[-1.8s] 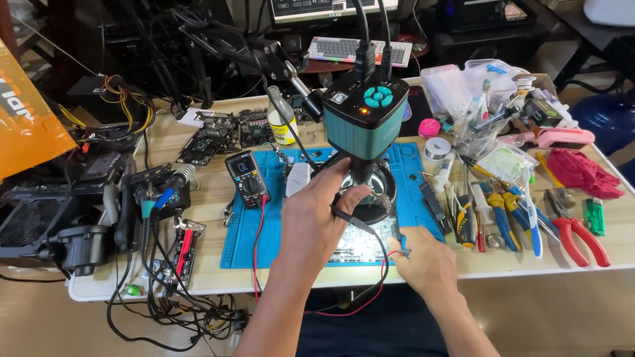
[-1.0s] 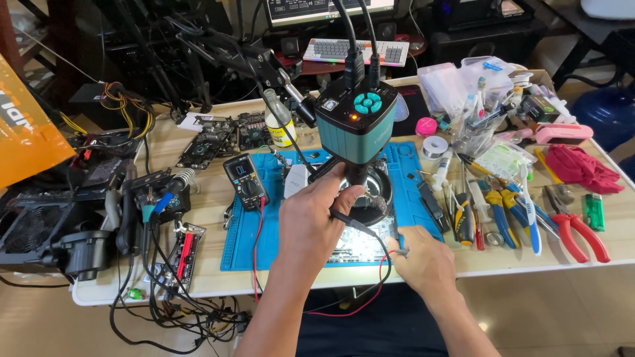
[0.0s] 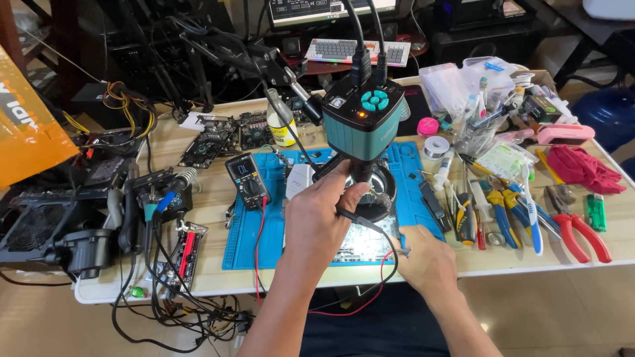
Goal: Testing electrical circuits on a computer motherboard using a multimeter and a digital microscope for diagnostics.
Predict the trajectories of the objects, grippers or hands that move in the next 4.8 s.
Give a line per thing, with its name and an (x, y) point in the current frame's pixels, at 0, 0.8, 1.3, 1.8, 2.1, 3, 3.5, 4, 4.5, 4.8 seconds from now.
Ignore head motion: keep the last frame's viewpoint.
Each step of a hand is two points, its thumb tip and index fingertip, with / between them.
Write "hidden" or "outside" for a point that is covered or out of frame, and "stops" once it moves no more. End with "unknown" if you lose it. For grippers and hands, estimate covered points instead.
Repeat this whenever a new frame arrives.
black multimeter probe: (347, 214) (350, 215) (349, 214) (315, 232) (274, 271) (342, 213) (346, 205) stops
left hand: (363, 188)/(355, 167) (362, 188)/(355, 164) (361, 187)/(355, 162) (330, 199)/(317, 165) (274, 241)/(277, 230) (368, 193)/(346, 156) (362, 178)/(345, 161) stops
right hand: (395, 240)/(401, 234) (395, 249)/(403, 239) (394, 248)/(404, 241) (394, 242)/(404, 225) (392, 240)/(406, 244) stops

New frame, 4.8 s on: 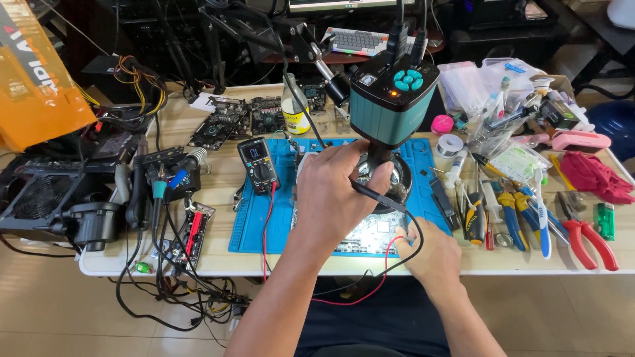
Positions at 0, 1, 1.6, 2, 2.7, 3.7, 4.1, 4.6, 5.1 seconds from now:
black multimeter probe: (369, 192) (368, 198) (293, 241) (286, 252) (299, 245) (300, 230) (293, 228) stops
left hand: (390, 165)/(372, 148) (387, 170)/(363, 143) (308, 200)/(311, 185) (285, 222)/(290, 210) (309, 227)/(290, 213) (313, 230)/(290, 213) (308, 228)/(291, 215) (305, 227)/(291, 215) (303, 226)/(291, 214)

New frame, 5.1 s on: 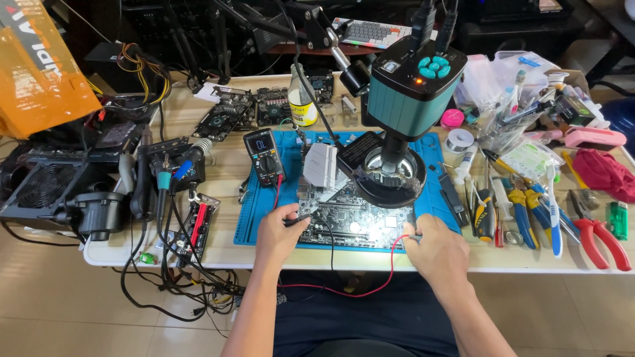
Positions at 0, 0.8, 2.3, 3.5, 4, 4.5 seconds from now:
red multimeter probe: (416, 237) (417, 238) (433, 252) stops
right hand: (407, 230)/(423, 236) (407, 231)/(424, 237) (412, 249)/(419, 228) stops

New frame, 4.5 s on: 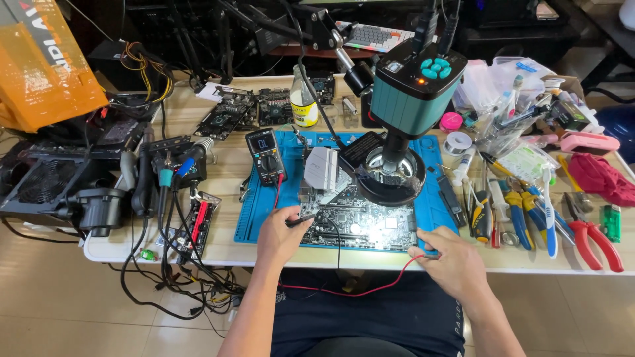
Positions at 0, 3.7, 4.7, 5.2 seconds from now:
black multimeter probe: (299, 220) hidden (305, 244) (321, 241)

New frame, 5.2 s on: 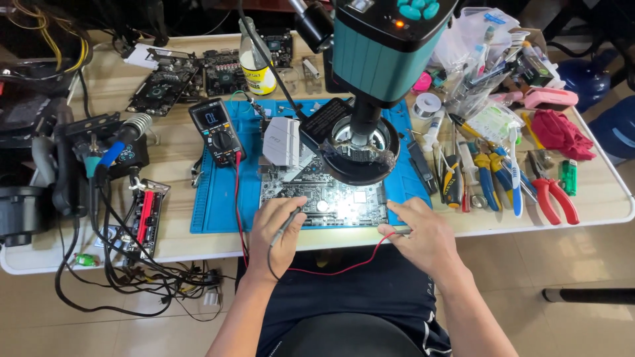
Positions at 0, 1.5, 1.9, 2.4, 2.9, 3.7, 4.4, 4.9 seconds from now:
black multimeter probe: (286, 225) (341, 211) (342, 211) (339, 212) (337, 213) (271, 215) stops
red multimeter probe: (402, 231) (397, 201) (395, 201) (395, 202) (388, 202) (378, 208) stops
left hand: (301, 213)/(305, 198) (358, 207)/(353, 199) (355, 206)/(352, 198) (351, 205)/(347, 201) (347, 205)/(339, 213) (284, 205)/(281, 194) stops
right hand: (382, 228)/(390, 205) (386, 200)/(383, 196) (385, 199)/(381, 196) (383, 200)/(380, 197) (377, 204)/(377, 197) (363, 208)/(364, 202) stops

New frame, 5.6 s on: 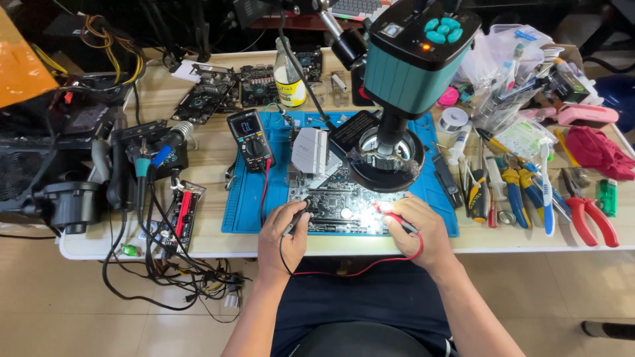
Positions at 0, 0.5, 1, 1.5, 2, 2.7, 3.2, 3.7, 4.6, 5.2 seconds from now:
black multimeter probe: (294, 221) (295, 222) (293, 221) (295, 220) (297, 219) (296, 217) (332, 214) (345, 212) stops
red multimeter probe: (398, 219) (397, 218) (410, 205) (421, 193) (416, 196) (375, 210) (394, 205) stops
left hand: (306, 214)/(306, 204) (309, 217)/(307, 207) (308, 215)/(306, 205) (309, 215)/(309, 204) (312, 214)/(311, 202) (312, 211)/(309, 198) (348, 210)/(346, 202) (360, 209)/(356, 202) stops
right hand: (384, 218)/(383, 215) (385, 217)/(383, 212) (402, 196)/(404, 179) (398, 194)/(406, 179) (406, 191)/(411, 182) (362, 210)/(362, 203) (385, 202)/(385, 202) stops

